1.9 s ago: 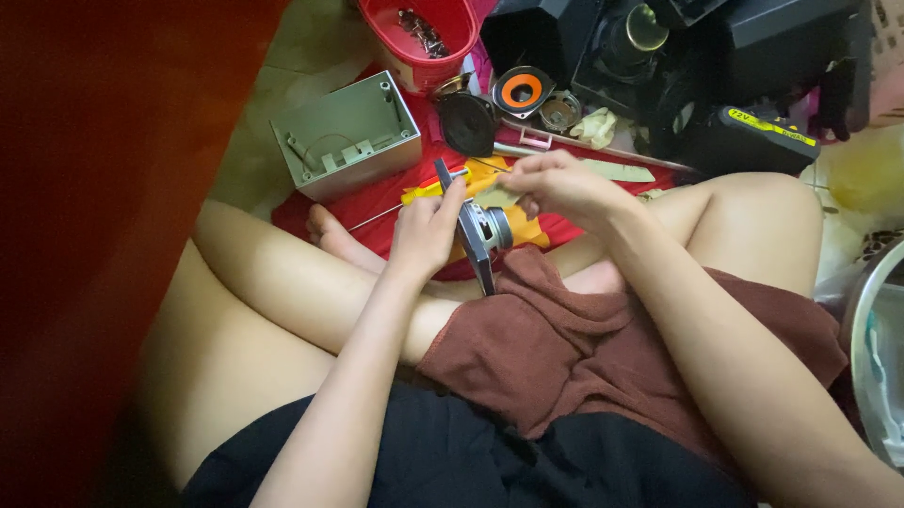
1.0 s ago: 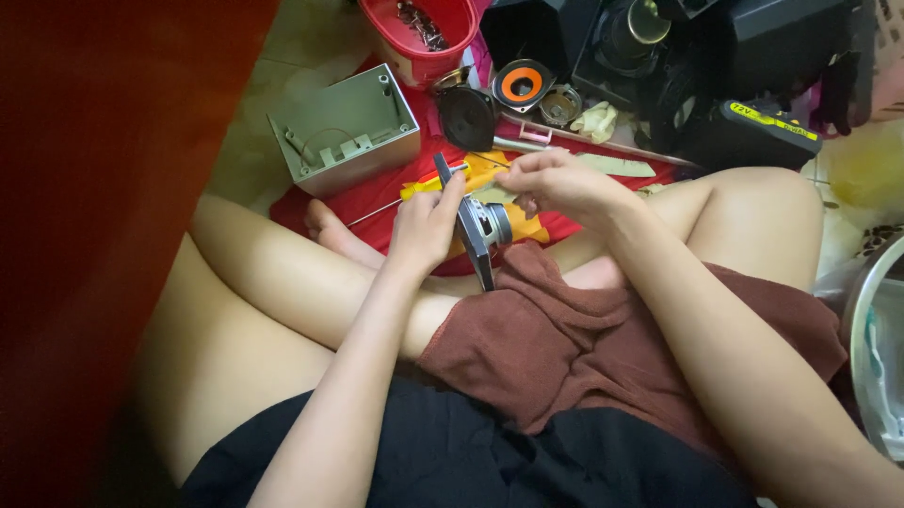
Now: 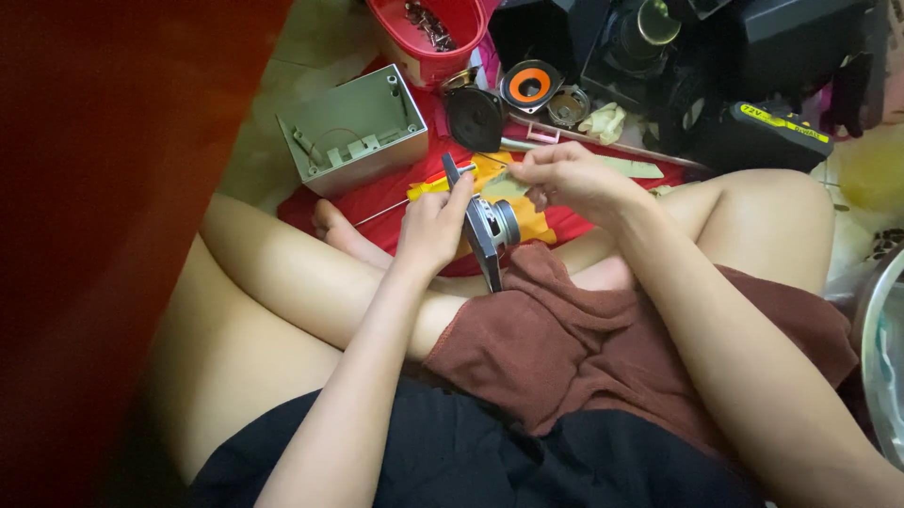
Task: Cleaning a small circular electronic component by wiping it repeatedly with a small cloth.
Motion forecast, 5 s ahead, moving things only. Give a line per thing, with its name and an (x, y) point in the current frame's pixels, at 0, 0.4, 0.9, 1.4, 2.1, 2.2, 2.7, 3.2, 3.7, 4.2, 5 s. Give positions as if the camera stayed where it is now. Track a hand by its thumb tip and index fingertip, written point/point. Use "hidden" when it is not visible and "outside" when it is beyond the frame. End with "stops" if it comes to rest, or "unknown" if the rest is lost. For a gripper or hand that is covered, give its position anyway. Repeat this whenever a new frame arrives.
gray speaker panel with round driver: (480, 224) (480, 224) (482, 226) (482, 225) (481, 224) (480, 224) (481, 224) (481, 225) (483, 228) (481, 227) (460, 231)
small pale green cloth: (503, 188) (503, 188) (503, 192) (503, 197) (506, 192) (503, 198) (504, 197) (501, 200) (508, 200) (506, 200) (502, 207)
left hand: (471, 177)/(465, 229) (471, 178)/(465, 227) (474, 179)/(468, 229) (473, 176)/(467, 228) (471, 178)/(465, 228) (470, 176)/(464, 228) (469, 176)/(465, 227) (472, 177)/(466, 229) (474, 179)/(469, 229) (472, 182)/(462, 231) (429, 192)/(427, 218)
right hand: (513, 167)/(520, 185) (511, 169)/(518, 186) (510, 172)/(519, 189) (510, 180)/(515, 196) (513, 175)/(520, 191) (509, 184)/(519, 199) (511, 182)/(517, 197) (507, 187)/(519, 204) (512, 186)/(522, 202) (511, 185)/(523, 201) (505, 197)/(518, 211)

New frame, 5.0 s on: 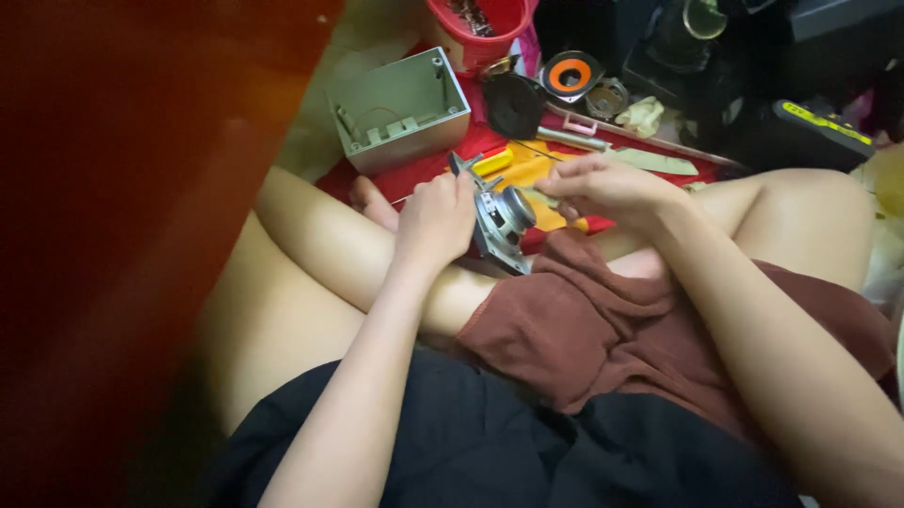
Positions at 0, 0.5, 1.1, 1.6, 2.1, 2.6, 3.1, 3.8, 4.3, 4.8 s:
small pale green cloth: (538, 196) (541, 196) (545, 200) (544, 206) (545, 215) (545, 216) (545, 218) (547, 210) (549, 208) (541, 230)
left hand: (467, 176)/(461, 204) (455, 193)/(452, 205) (455, 183)/(453, 206) (453, 181)/(455, 206) (453, 200)/(450, 210) stops
right hand: (542, 186)/(554, 201) (548, 182)/(560, 197) (552, 188)/(563, 203) (551, 194)/(563, 207) (550, 198)/(565, 216) (550, 201)/(563, 217) (549, 204)/(561, 219) (553, 192)/(558, 209) (556, 191)/(562, 206) (545, 214)/(555, 229)

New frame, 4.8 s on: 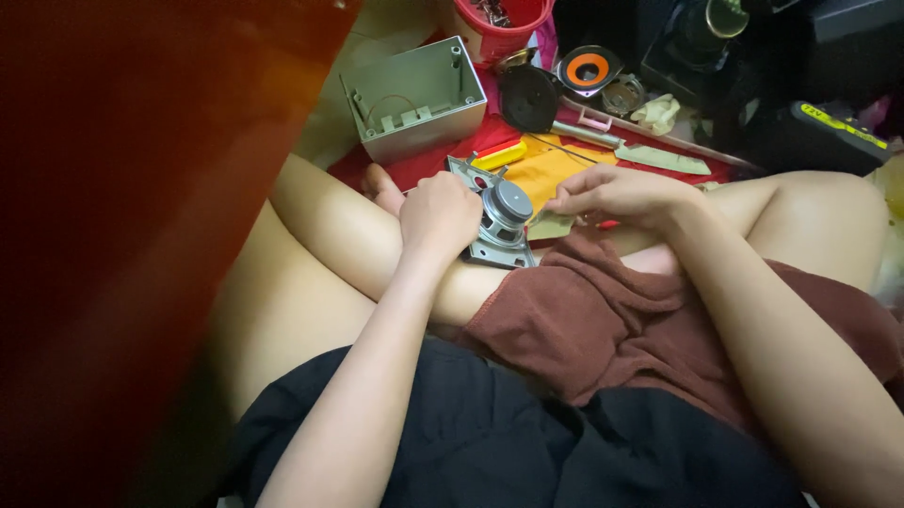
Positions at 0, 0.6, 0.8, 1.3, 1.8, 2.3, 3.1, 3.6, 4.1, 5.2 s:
small pale green cloth: (548, 223) (547, 221) (549, 207) (551, 207) (547, 227) (556, 182) (536, 193) (538, 196) (539, 195) (537, 208)
left hand: (461, 195)/(460, 203) (461, 195)/(459, 205) (461, 194)/(461, 204) (460, 197)/(458, 208) (460, 198)/(458, 207) (459, 174)/(433, 164) (529, 226)/(498, 186) (543, 231)/(520, 187) (547, 234)/(520, 184) (539, 233)/(521, 182)
right hand: (553, 207)/(563, 221) (548, 209)/(565, 226) (553, 193)/(561, 208) (554, 190)/(561, 207) (551, 211)/(558, 225) (563, 166)/(568, 180) (553, 188)/(560, 199) (557, 184)/(561, 195) (554, 186)/(561, 198) (550, 206)/(561, 218)

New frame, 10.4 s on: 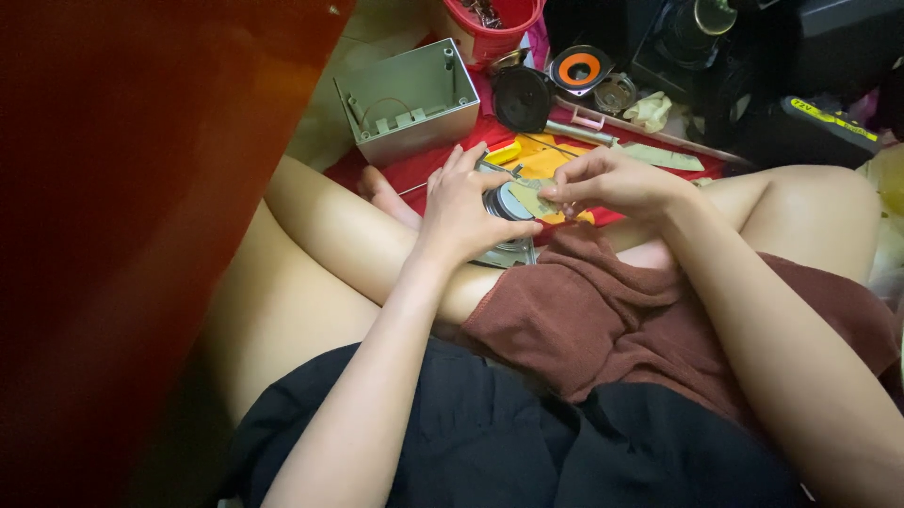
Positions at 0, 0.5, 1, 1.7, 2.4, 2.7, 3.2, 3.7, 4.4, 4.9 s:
gray speaker panel with round driver: (499, 214) (499, 214) (499, 215) (499, 214) (511, 233) stops
left hand: (540, 225)/(515, 178) (540, 227)/(513, 178) (539, 230)/(514, 181) (538, 226)/(516, 178) (546, 234)/(526, 191) (543, 235)/(516, 204) (546, 229)/(511, 211) stops

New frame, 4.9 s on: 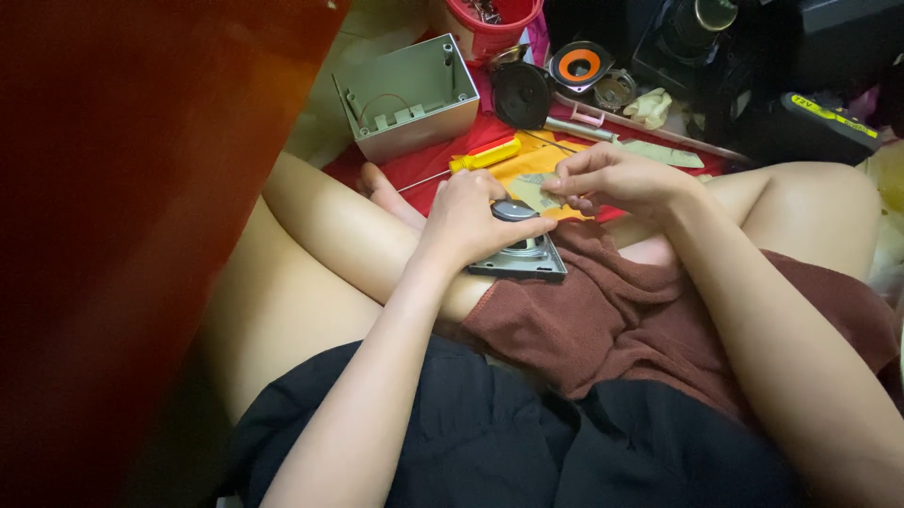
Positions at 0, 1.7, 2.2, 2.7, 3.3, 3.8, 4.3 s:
gray speaker panel with round driver: (511, 233) (510, 234) (510, 234) (508, 235) (542, 164) (517, 156) (508, 169)
small pale green cloth: (534, 192) (533, 199) (532, 202) (567, 133) (619, 128) (599, 143) (594, 149)
left hand: (545, 224)/(506, 214) (544, 225)/(505, 216) (542, 225)/(506, 215) (541, 230)/(505, 218) (563, 182)/(549, 146) (520, 200)/(521, 145) (516, 209)/(516, 155)
right hand: (549, 188)/(564, 202) (548, 189)/(561, 205) (550, 184)/(561, 200) (583, 129)/(590, 146) (638, 127)/(636, 145) (616, 140)/(620, 158) (612, 146)/(614, 162)

